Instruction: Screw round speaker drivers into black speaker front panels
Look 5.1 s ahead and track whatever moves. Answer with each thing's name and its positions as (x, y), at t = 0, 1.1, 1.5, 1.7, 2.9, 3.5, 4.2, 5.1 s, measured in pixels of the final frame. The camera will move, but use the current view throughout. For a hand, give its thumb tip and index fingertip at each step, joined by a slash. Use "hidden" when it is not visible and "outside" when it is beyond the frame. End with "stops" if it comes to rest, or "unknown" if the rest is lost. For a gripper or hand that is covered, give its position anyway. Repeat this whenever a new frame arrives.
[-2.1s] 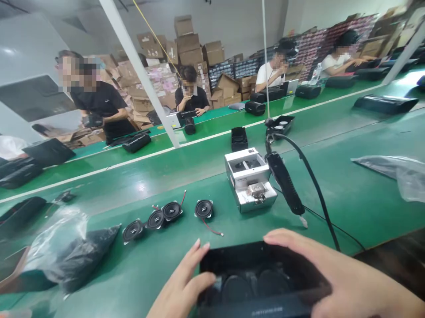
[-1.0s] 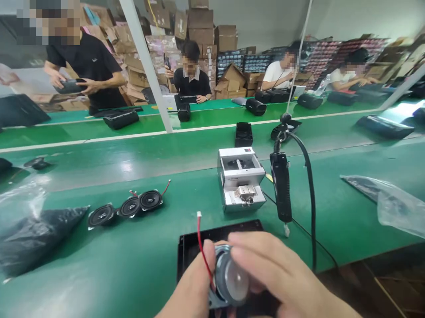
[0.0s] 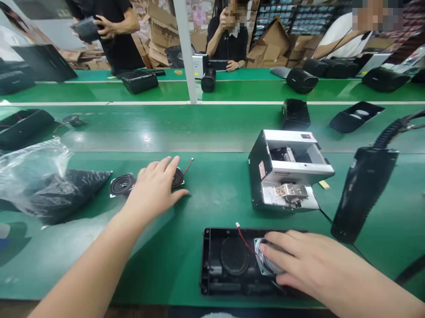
black speaker front panel: (252, 262) (252, 262) (250, 269) (250, 269) (251, 271) (253, 265) (257, 263) (257, 263)
round speaker driver: (270, 256) (274, 270) hidden hidden hidden (275, 254) (272, 252) (284, 244)
round speaker driver: hidden (244, 273) (234, 260) (234, 260) (236, 257) (237, 252) (243, 249) hidden
left hand: (186, 189)/(182, 165) (217, 299)/(200, 213) outside/(216, 224) outside/(216, 223) outside/(217, 224) (217, 269)/(217, 236) (239, 255)/(241, 250) unknown
right hand: (282, 271)/(260, 250) (255, 283)/(240, 256) (247, 275)/(237, 259) (247, 271)/(237, 257) (254, 266)/(239, 259) (285, 260)/(273, 251) (282, 269)/(269, 243) (301, 225)/(301, 231)

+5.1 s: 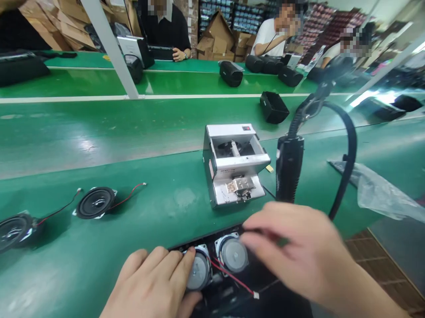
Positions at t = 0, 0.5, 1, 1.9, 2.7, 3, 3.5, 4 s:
right hand: (246, 227)/(248, 232) (233, 257)/(242, 270) (229, 260)/(220, 262) (250, 262)/(232, 252) (241, 273)/(234, 260) (241, 270)/(235, 260) (238, 271)/(234, 261) (239, 279)/(229, 261)

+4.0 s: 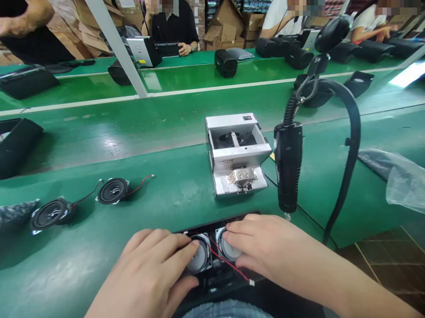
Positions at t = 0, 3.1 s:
round speaker driver: (230, 244) (218, 245)
left hand: (191, 266)/(198, 251) (217, 264)/(215, 227)

